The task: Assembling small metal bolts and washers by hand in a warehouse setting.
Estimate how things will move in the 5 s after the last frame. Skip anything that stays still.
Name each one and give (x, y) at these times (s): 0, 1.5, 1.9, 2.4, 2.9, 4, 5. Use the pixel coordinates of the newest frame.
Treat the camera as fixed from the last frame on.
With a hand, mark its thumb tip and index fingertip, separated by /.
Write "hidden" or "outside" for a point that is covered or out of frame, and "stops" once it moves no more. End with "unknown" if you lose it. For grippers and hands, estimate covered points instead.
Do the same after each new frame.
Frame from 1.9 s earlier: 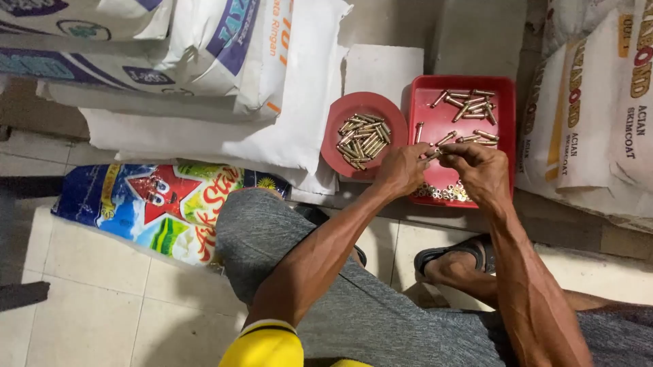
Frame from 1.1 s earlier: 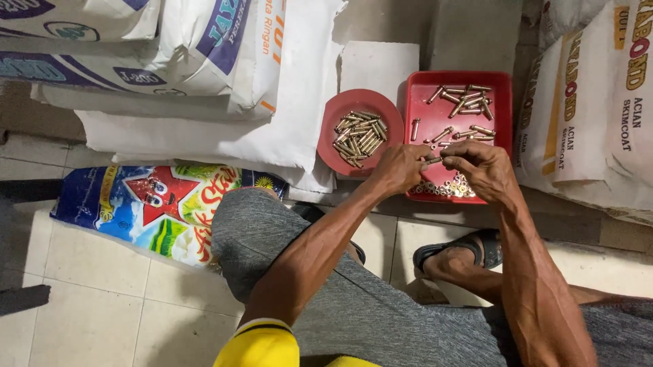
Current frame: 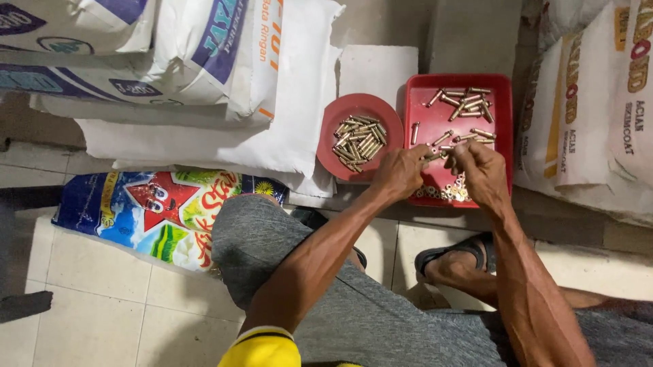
brass anchor bolt: hidden hidden hidden (396, 142) (402, 155) (395, 154) (432, 160)
left hand: (423, 164)/(431, 161) (347, 105)/(345, 93) (388, 137)/(387, 133) (401, 150)/(396, 141) (408, 163)/(399, 156) (400, 160)/(399, 149) (426, 165)/(420, 172)
right hand: (452, 140)/(445, 160) (368, 164)/(375, 159) (398, 152)/(401, 151) (424, 176)/(419, 168) (423, 168)/(426, 162) (412, 167)/(410, 154) (447, 159)/(447, 161)

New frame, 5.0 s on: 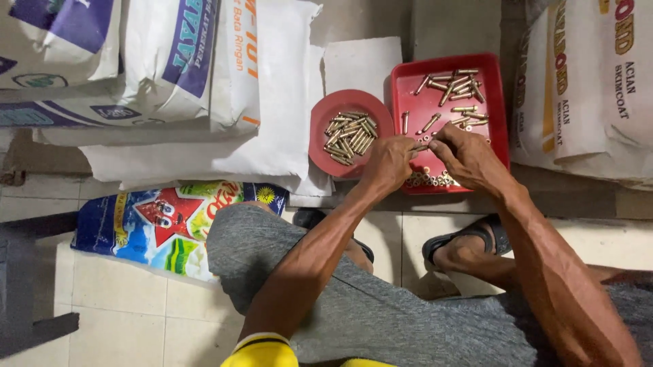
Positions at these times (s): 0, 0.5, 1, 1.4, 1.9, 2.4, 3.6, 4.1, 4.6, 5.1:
brass anchor bolt: hidden hidden hidden hidden hidden hidden hidden hidden (415, 149) (395, 144)
left hand: (416, 154)/(410, 161) (406, 151)/(402, 159) (411, 143)/(410, 133) (414, 124)/(407, 130) (412, 125)/(406, 128) (392, 129)/(385, 124) (294, 100)/(297, 90) (332, 115)/(330, 112) (419, 153)/(417, 143) (392, 150)/(392, 149)
right hand: (433, 145)/(434, 147) (419, 142)/(425, 161) (435, 135)/(433, 155) (435, 141)/(434, 146) (432, 136)/(430, 158) (429, 140)/(428, 144) (334, 140)/(331, 124) (367, 144)/(367, 138) (427, 154)/(426, 148) (428, 175)/(425, 168)

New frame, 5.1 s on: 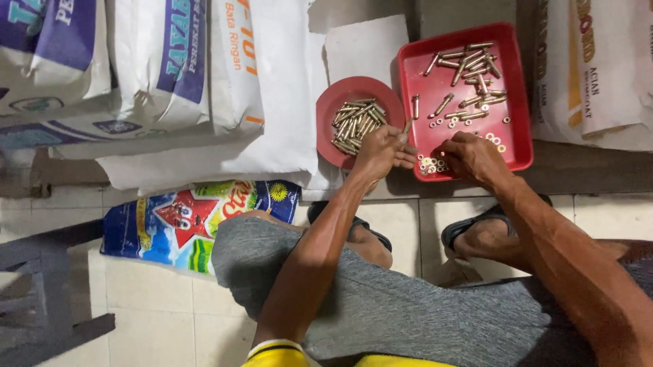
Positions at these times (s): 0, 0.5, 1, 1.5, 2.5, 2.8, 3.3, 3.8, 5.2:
brass anchor bolt: (406, 128) (423, 131) (419, 135) (404, 126) (439, 128) (442, 135) (438, 138) (433, 126) hidden
left hand: (403, 135)/(404, 133) (423, 141)/(415, 138) (423, 145)/(422, 134) (407, 139)/(405, 132) (434, 140)/(435, 133) (429, 138)/(434, 135) (427, 138)/(432, 142) (427, 137)/(432, 135) (305, 76)/(308, 61)
right hand: (444, 158)/(440, 151) (436, 126)/(447, 123) (430, 135)/(432, 115) (430, 132)/(429, 129) (447, 127)/(447, 110) (447, 139)/(446, 124) (446, 140)/(449, 132) (461, 92)/(445, 125) (408, 108)/(396, 98)

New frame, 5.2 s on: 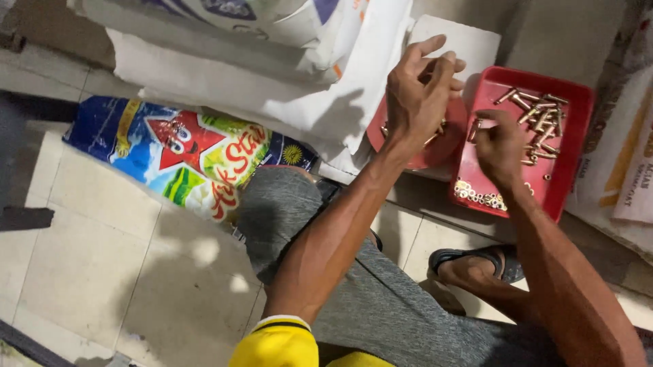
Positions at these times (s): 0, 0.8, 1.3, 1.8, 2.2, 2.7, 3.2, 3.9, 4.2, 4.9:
brass anchor bolt: hidden (471, 130) (525, 144) (474, 133) (476, 140) (490, 158) (499, 162) (466, 119) (467, 126) (485, 147)
left hand: (450, 54)/(445, 39) (470, 112)/(470, 99) (536, 153)/(522, 151) (482, 140)/(471, 140) (478, 150)/(471, 140) (484, 167)/(487, 161) (494, 169)/(496, 160) (470, 133)/(471, 116) (464, 135)/(470, 115) (484, 154)/(490, 144)
right hand: (483, 130)/(478, 115) (482, 121)/(487, 116) (536, 157)/(539, 160) (466, 188)/(466, 174) (467, 191)/(465, 184) (492, 177)/(492, 169) (511, 156)/(516, 150) (508, 148)/(505, 145) (476, 165)/(477, 152) (518, 149)/(524, 141)

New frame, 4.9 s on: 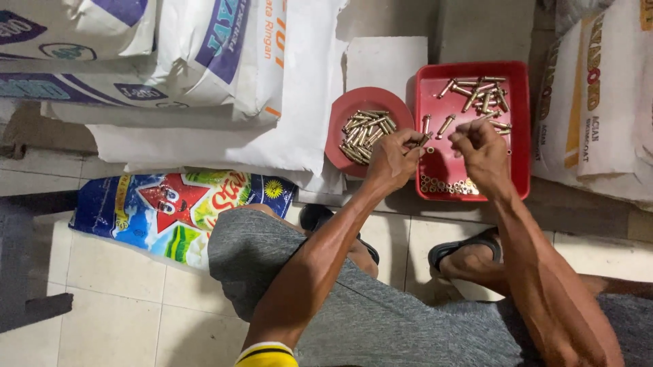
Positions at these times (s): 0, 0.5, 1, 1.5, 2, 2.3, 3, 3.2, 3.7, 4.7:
brass anchor bolt: (422, 142) (437, 147) (434, 152) (437, 153) (432, 155) (433, 156) (466, 135) hidden hidden hidden
left hand: (423, 149)/(427, 138) (430, 154)/(437, 144) (429, 160)/(430, 162) (436, 160)/(427, 166) (432, 161)/(429, 163) (424, 157)/(431, 164) (354, 88)/(348, 71) (332, 85)/(333, 71) (348, 84)/(347, 68) (428, 148)/(437, 151)
right hand: (454, 136)/(458, 127) (448, 141)/(447, 131) (448, 146)/(449, 151) (448, 141)/(450, 167) (444, 150)/(451, 169) (444, 139)/(458, 174) (472, 127)/(467, 120) (436, 115)/(441, 98) (369, 144)/(361, 131) (493, 168)/(489, 160)

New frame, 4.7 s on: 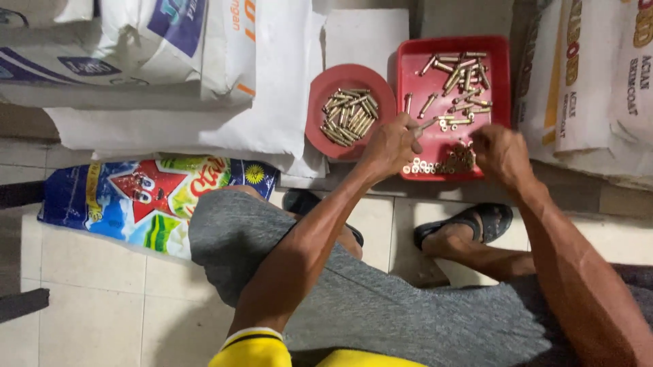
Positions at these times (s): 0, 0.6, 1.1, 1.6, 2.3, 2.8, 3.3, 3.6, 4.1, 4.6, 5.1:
brass anchor bolt: (426, 125) (415, 126) (427, 134) (432, 138) (400, 114) (408, 121) (419, 124) (425, 125) (424, 134) (431, 132) (415, 131)
left hand: (409, 129)/(418, 132) (413, 137)/(409, 133) (424, 145)/(420, 143) (429, 148)/(429, 141) (403, 125)/(404, 124) (412, 132)/(411, 127) (414, 133)/(420, 131) (415, 135)/(425, 134) (408, 146)/(404, 155) (419, 140)/(423, 146) (403, 140)/(404, 147)
right hand: (472, 149)/(469, 141) (458, 153)/(458, 147) (458, 129)/(466, 125) (436, 137)/(443, 121) (444, 139)/(444, 130) (448, 149)/(446, 141) (442, 116)/(441, 104) (440, 124)/(436, 114) (434, 125)/(438, 138) (442, 127)/(440, 134) (432, 119)/(429, 135)

